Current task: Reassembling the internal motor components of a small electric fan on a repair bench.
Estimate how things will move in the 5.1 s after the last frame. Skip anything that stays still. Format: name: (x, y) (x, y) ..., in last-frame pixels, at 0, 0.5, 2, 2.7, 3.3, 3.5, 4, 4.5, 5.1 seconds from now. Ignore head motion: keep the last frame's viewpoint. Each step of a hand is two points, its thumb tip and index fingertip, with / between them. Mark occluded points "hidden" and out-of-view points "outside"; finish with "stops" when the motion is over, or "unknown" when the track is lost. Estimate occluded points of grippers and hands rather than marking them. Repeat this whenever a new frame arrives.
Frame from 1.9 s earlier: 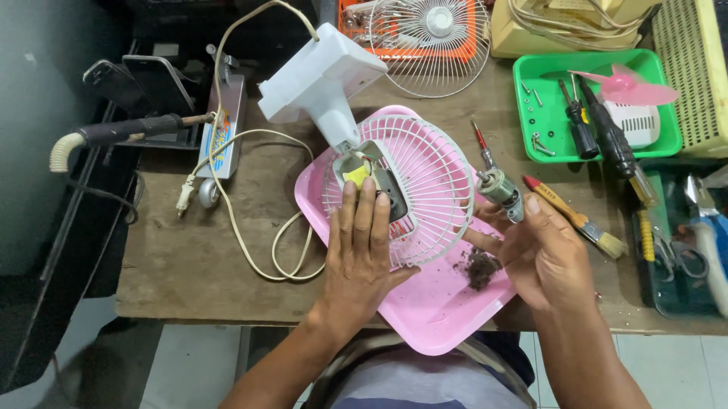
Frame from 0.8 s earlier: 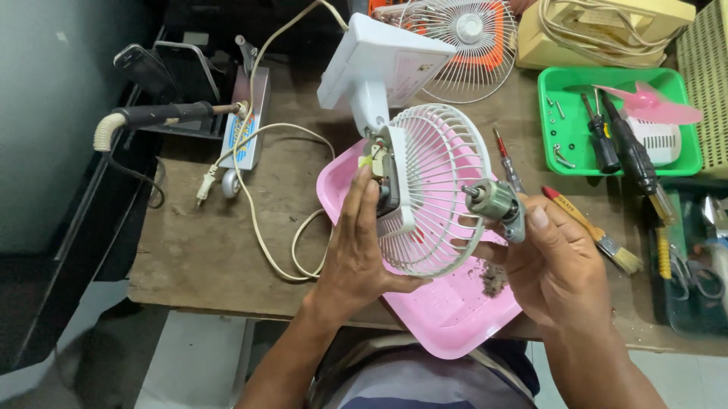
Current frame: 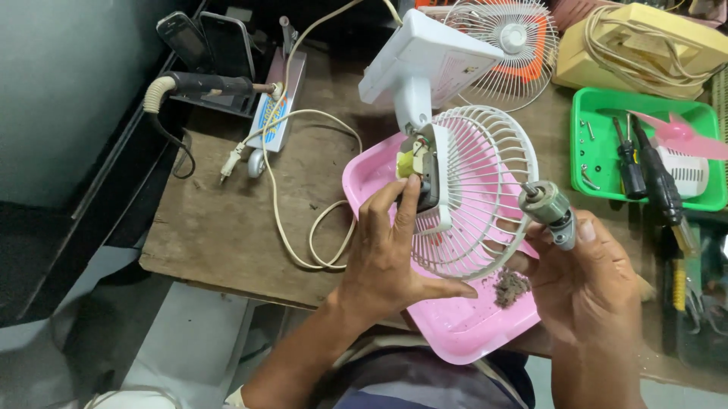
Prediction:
white fan body with rear grille: (425, 134) (423, 132) (486, 152) (483, 151) (472, 152) (489, 148) stops
metal rotor with shaft and bracket: (546, 206) (518, 204) (573, 234) (570, 229) (552, 222) (554, 220) (547, 224) (554, 224) (523, 183)
motor stator with yellow coil: (423, 182) (410, 176) (512, 201) (500, 200) (498, 197) (504, 194) (503, 187) (493, 163) (491, 167)
left hand: (476, 296)/(413, 182) (467, 276)/(404, 182) (508, 233)/(521, 199) (486, 242)/(514, 161) (500, 234)/(525, 182) (509, 225)/(536, 182) (508, 197)/(528, 173) (486, 134)/(507, 132) (475, 139)/(494, 131)
right hand: (585, 225)/(559, 226) (562, 227)/(532, 225) (603, 255)/(590, 261) (600, 247)/(577, 249) (580, 242)/(571, 256) (583, 242)/(574, 257) (580, 244)/(559, 251) (590, 245)/(579, 249) (562, 213)/(548, 215)

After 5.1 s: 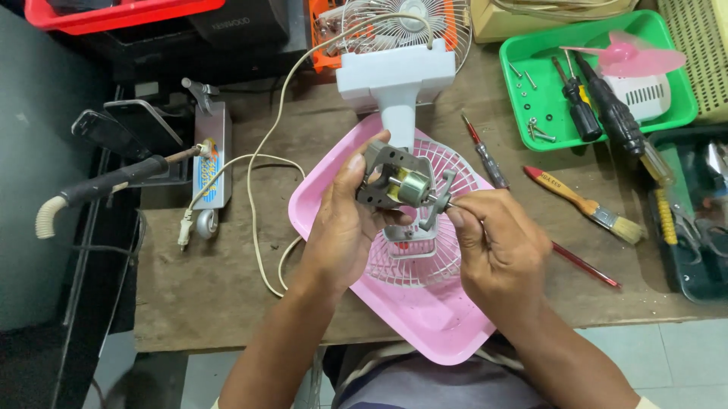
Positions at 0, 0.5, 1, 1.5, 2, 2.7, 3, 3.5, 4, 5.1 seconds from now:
metal rotor with shaft and bracket: (415, 189) (397, 187) (399, 188) (398, 192) (406, 196) (429, 209) (431, 205) (431, 207) (428, 209) (430, 213)
motor stator with yellow coil: (390, 176) (390, 180) (392, 186) (391, 188) (394, 188) (416, 201) (416, 196) (419, 198) (426, 201) (427, 207)
left hand: (356, 159)/(388, 136) (359, 163)/(390, 139) (369, 168)/(394, 142) (368, 180)/(387, 143) (377, 192)/(389, 149) (423, 219)/(418, 167) (430, 222)/(424, 166) (403, 210)/(420, 165) (394, 205)/(402, 193) (402, 210)/(410, 188)
right hand: (458, 212)/(453, 213) (435, 210)/(433, 211) (437, 210)/(435, 210) (430, 210)/(430, 213) (438, 217)/(436, 226) (444, 241)/(435, 253) (443, 235)/(440, 255) (445, 233)/(433, 248) (447, 235)/(436, 251) (448, 232)/(435, 245)

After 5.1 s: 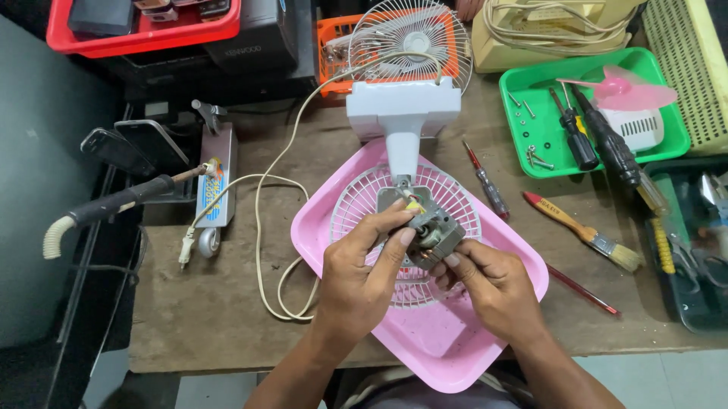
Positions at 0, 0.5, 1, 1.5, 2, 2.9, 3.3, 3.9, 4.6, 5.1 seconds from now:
metal rotor with shaft and bracket: (432, 237) (431, 239) (429, 240) (423, 243) (424, 240) (417, 218) (424, 215) (427, 211) (429, 222) (429, 228)
motor stator with yellow coil: (430, 232) (429, 234) (427, 234) (422, 237) (422, 236) (415, 216) (421, 214) (423, 208) (424, 219) (425, 225)
left hand: (406, 236)/(415, 214) (410, 242)/(407, 224) (405, 243)/(408, 213) (402, 246)/(409, 225) (394, 229)/(404, 192) (419, 255)/(399, 187) (405, 246)/(407, 178) (421, 248)/(414, 173) (419, 259)/(417, 186) (425, 267)/(420, 189)
right hand: (450, 256)/(437, 269) (449, 256)/(437, 273) (448, 258)/(438, 276) (445, 263)/(444, 283) (449, 256)/(439, 273) (449, 238)/(432, 250) (456, 228)/(442, 249) (465, 222)/(447, 243) (438, 253)/(449, 246) (438, 259)/(456, 200)

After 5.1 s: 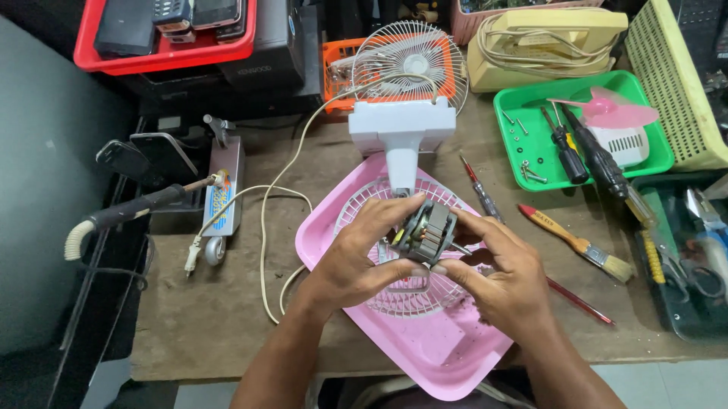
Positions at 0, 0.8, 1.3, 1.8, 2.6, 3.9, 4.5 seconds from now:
metal rotor with shaft and bracket: (429, 234) (435, 239) (436, 245) (429, 243) (419, 234) (418, 241) (397, 225)
motor stator with yellow coil: (425, 232) (429, 239) (431, 245) (425, 242) (416, 233) (415, 240) (392, 223)
left hand: (425, 271)/(420, 197) (424, 277)/(424, 208) (420, 288)/(423, 216) (409, 271)/(416, 212) (407, 265)/(407, 201) (405, 270)/(409, 206) (399, 256)/(383, 198)
right hand: (437, 264)/(454, 209) (430, 275)/(443, 206) (434, 279)/(445, 211) (426, 278)/(444, 197) (432, 268)/(442, 205) (429, 267)/(435, 212) (422, 267)/(419, 203)

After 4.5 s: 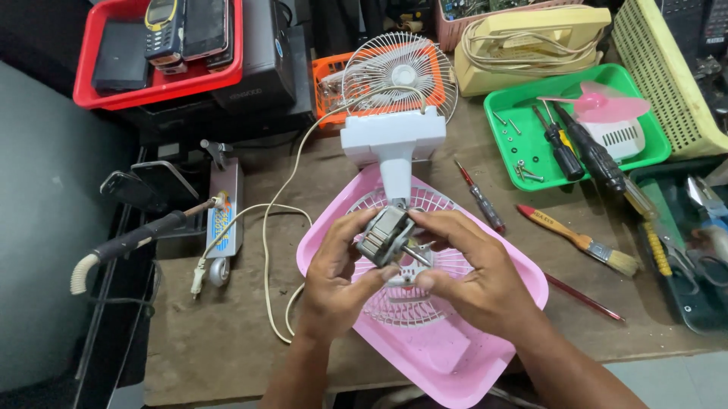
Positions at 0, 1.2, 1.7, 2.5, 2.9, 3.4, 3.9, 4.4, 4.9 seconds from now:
metal rotor with shaft and bracket: (389, 237) (400, 215) (394, 206) (364, 202) (399, 226) (420, 253) (417, 254) (417, 245) (426, 242)
motor stator with yellow coil: (384, 235) (397, 212) (393, 204) (366, 200) (397, 221) (415, 246) (413, 251) (413, 244) (421, 243)
left hand: (394, 267)/(375, 211) (378, 239)/(371, 199) (366, 220)/(367, 188) (345, 206)/(352, 188) (385, 243)/(373, 203) (414, 289)/(384, 234) (421, 287)/(400, 225) (420, 282)/(374, 216) (410, 290)/(406, 195)
right hand: (415, 278)/(410, 213) (420, 217)/(402, 195) (414, 214)/(402, 192) (428, 202)/(415, 181) (420, 243)/(409, 198) (445, 256)/(420, 223) (446, 249)/(426, 212) (417, 287)/(423, 210) (425, 280)/(416, 211)

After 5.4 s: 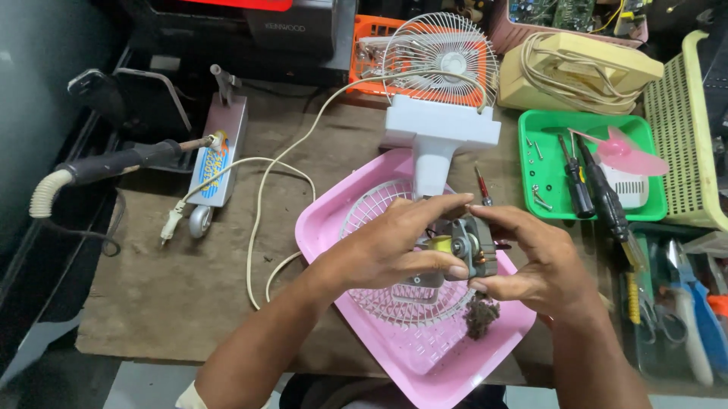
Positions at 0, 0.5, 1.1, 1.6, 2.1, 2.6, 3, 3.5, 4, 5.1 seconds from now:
metal rotor with shaft and bracket: (474, 247) (458, 232) (450, 223) (442, 227) (437, 232) stops
motor stator with yellow coil: (469, 247) (452, 231) (449, 222) (440, 225) (434, 231) stops
left hand: (461, 269)/(470, 199) (447, 276)/(462, 197) (453, 256)/(449, 190) (466, 257)/(447, 190) (465, 266)/(446, 199) (464, 269)/(446, 202) (461, 268)/(442, 200) (461, 269)/(443, 199) stops
right hand: (470, 286)/(477, 210) (449, 271)/(479, 200) (478, 229)/(472, 225) (470, 235)/(466, 225) (484, 236)/(468, 233) (483, 246)/(470, 252) (473, 249)/(472, 250) (473, 251)/(471, 245) (477, 246)/(471, 254) (481, 240)/(466, 244)

